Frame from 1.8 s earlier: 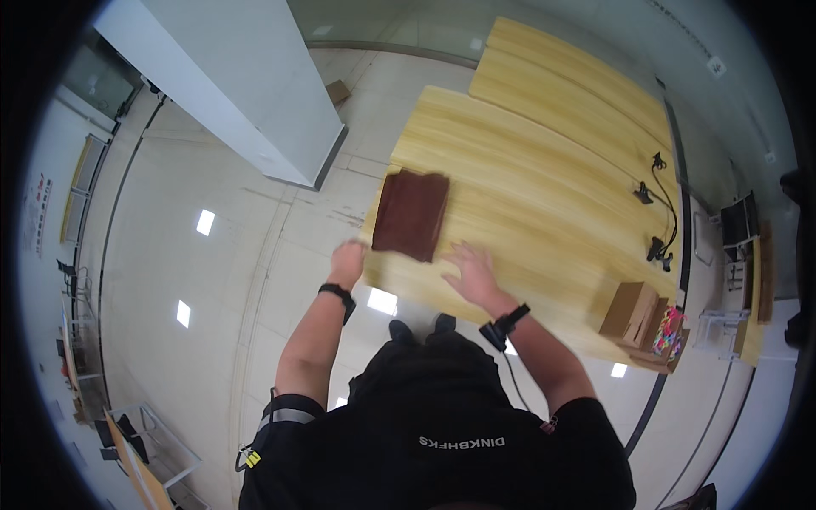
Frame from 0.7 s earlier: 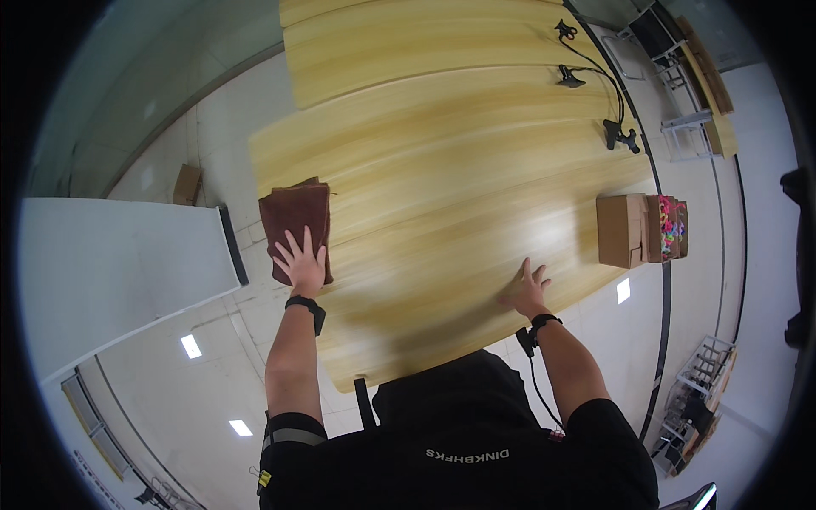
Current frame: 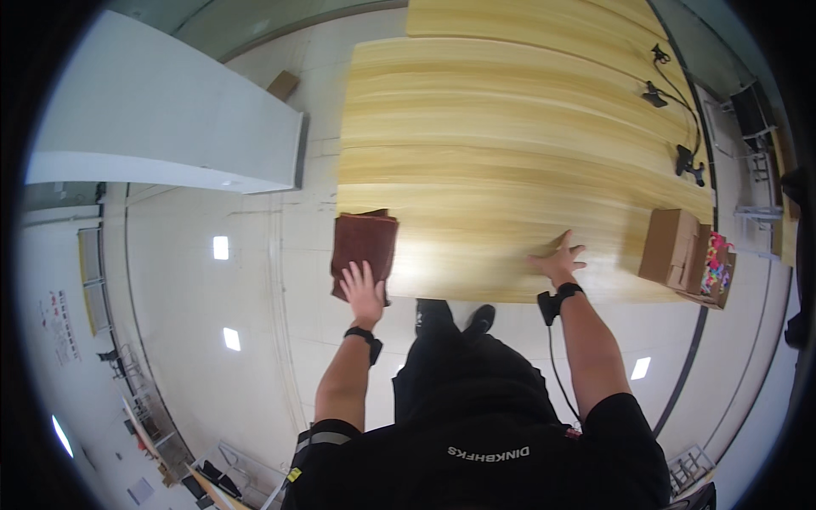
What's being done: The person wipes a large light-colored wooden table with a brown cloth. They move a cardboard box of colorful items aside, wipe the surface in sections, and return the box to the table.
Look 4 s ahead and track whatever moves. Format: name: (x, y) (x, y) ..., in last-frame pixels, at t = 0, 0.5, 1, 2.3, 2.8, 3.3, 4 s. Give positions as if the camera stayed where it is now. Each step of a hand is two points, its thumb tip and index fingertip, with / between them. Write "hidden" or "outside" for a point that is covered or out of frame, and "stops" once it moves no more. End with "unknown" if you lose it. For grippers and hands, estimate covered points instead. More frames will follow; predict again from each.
brown cloth: (363, 255) (375, 180) (399, 146) (442, 115) (481, 234) (482, 227) (497, 162)
left hand: (381, 281)/(364, 261) (395, 209)/(385, 182) (417, 178)/(405, 151) (460, 152)/(437, 120) (490, 279)/(466, 241) (481, 260)/(474, 232) (488, 199)/(480, 172)
right hand: (529, 262)/(572, 228) (531, 266)/(571, 234) (529, 263)/(571, 233) (526, 263)/(565, 234) (542, 259)/(569, 226) (589, 270)/(614, 230) (590, 274)/(613, 234)

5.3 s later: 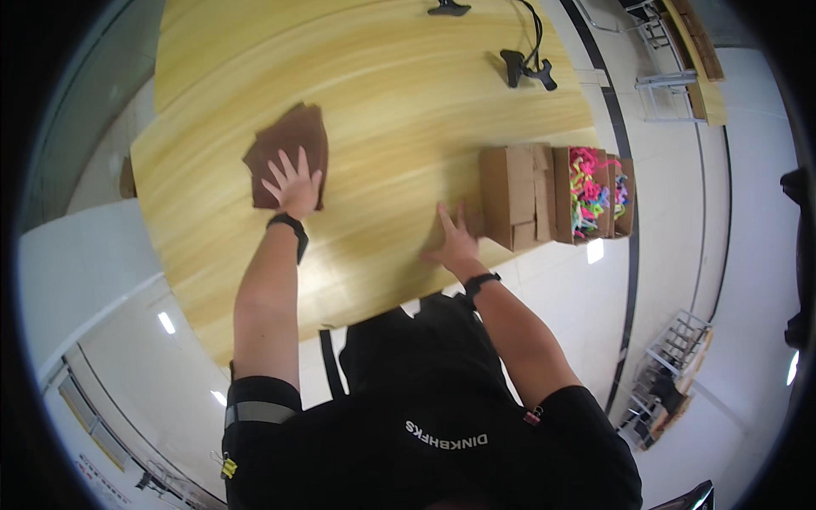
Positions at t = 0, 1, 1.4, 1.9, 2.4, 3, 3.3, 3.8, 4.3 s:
brown cloth: (288, 158) (361, 252) (347, 216) (615, 138) stops
cardboard box of colorful items: (556, 195) (556, 195) (556, 195) (547, 191) (544, 175) (541, 182) (539, 186) (536, 194) (536, 194)
left hand: (318, 173)/(300, 149) (391, 278)/(375, 251) (387, 237)/(369, 216) (490, 186)/(485, 183) (491, 214)/(483, 200) (483, 254)/(472, 231) (459, 251)/(453, 227) (488, 276)/(494, 278) (593, 157)/(588, 144)
right hand: (425, 262)/(441, 207) (426, 252)/(439, 199) (552, 242)/(538, 216) (595, 191)/(575, 189) (594, 155)/(579, 152) (578, 153)/(560, 163) (584, 168)/(565, 178) (608, 172)/(599, 177) (638, 181)/(644, 168)

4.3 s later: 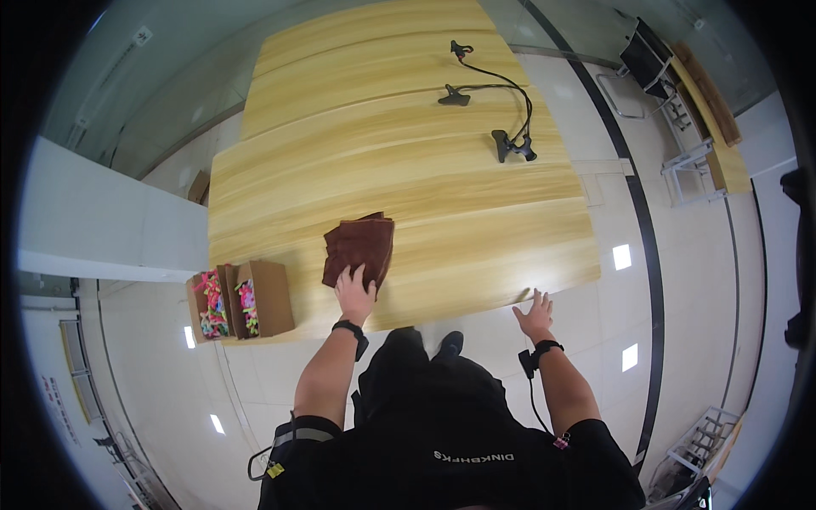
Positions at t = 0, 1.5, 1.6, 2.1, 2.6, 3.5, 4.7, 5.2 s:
brown cloth: (358, 254) (419, 270) (414, 253) (396, 201) (501, 275) (465, 187) (502, 228) (500, 213)
left hand: (370, 280)/(361, 266) (435, 288)/(414, 270) (430, 271)/(409, 253) (413, 221)/(394, 206) (505, 294)/(487, 280) (470, 206)/(459, 186) (507, 246)/(489, 225) (507, 230)/(491, 211)
right hand: (514, 311)/(537, 291) (566, 272)/(561, 231) (567, 272)/(562, 231) (568, 273)/(562, 233) (642, 197)/(641, 171) (711, 213)/(711, 216) (650, 339)/(645, 342) (647, 353)/(643, 356)

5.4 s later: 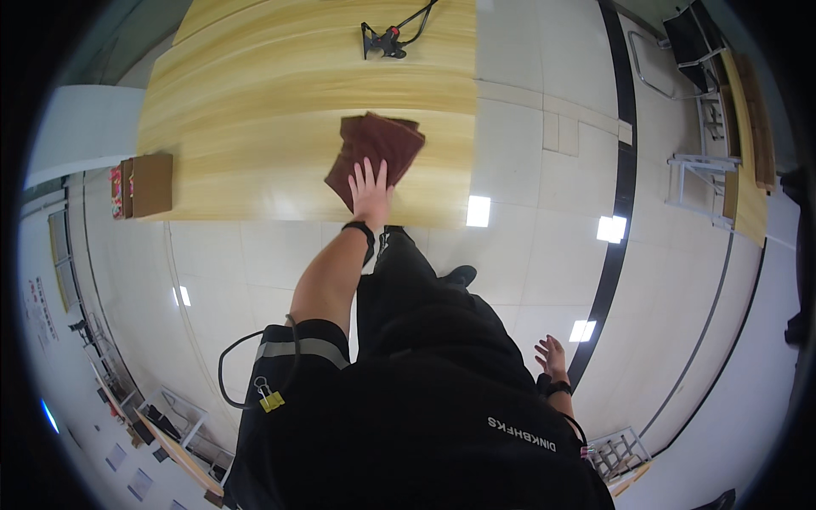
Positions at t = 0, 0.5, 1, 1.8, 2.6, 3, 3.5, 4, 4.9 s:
brown cloth: (374, 159) (387, 170) (442, 86) (439, 194) (446, 96) (434, 203) (434, 135) (424, 109) (389, 187)
left hand: (390, 188)/(382, 161) (408, 187)/(390, 159) (451, 107)/(458, 84) (461, 224)/(470, 200) (467, 119)/(467, 93) (449, 239)/(460, 214) (457, 164)/(466, 137) (440, 130)/(443, 103) (377, 199)/(390, 183)
right hand: (549, 337)/(546, 334) (550, 345)/(557, 341) (513, 378)/(529, 375) (565, 345)/(563, 339) (495, 391)/(495, 388) (564, 342)/(563, 337) (520, 357)/(522, 356) (497, 342)/(498, 339) (388, 183)/(413, 164)

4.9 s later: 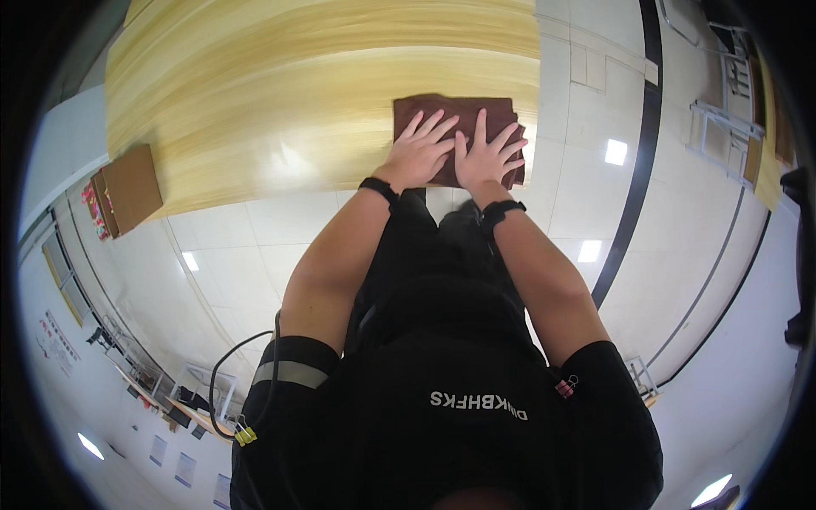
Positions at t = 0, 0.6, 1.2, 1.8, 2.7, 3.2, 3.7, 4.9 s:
brown cloth: (458, 142) (471, 53) (460, 74) (432, 143) (425, 60) (403, 146) (400, 68) (375, 152)
left hand: (445, 157)/(461, 138) (465, 66)/(478, 44) (455, 90)/(460, 53) (426, 160)/(434, 125) (418, 76)/(422, 41) (395, 171)/(398, 137) (393, 83)/(397, 45) (370, 168)/(371, 133)
right hand: (455, 136)/(482, 113) (475, 40)/(491, 18) (462, 69)/(475, 42) (433, 135)/(451, 107) (427, 58)/(438, 28) (403, 151)/(417, 120) (398, 65)/(410, 34) (375, 145)/(391, 114)

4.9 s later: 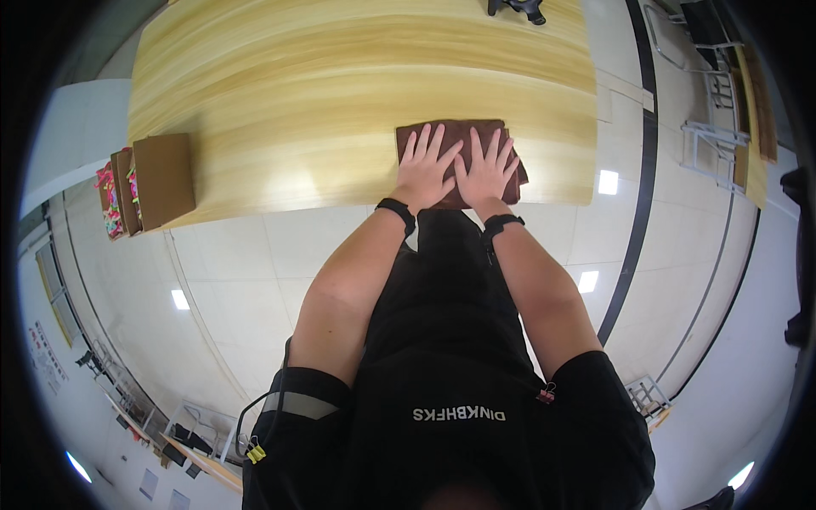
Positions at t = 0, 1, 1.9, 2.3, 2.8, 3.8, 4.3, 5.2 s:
brown cloth: (459, 163) (438, 133) (436, 59) (429, 86) (393, 169) (396, 60) (362, 163) (337, 71)
left hand: (454, 179)/(461, 143) (432, 152)/(434, 116) (433, 74)/(434, 41) (426, 106)/(426, 70) (386, 198)/(389, 163) (387, 70)/(389, 40) (352, 182)/(352, 148) (327, 84)/(330, 54)
right hand: (456, 157)/(473, 130) (435, 131)/(446, 104) (435, 57)/(444, 33) unknown

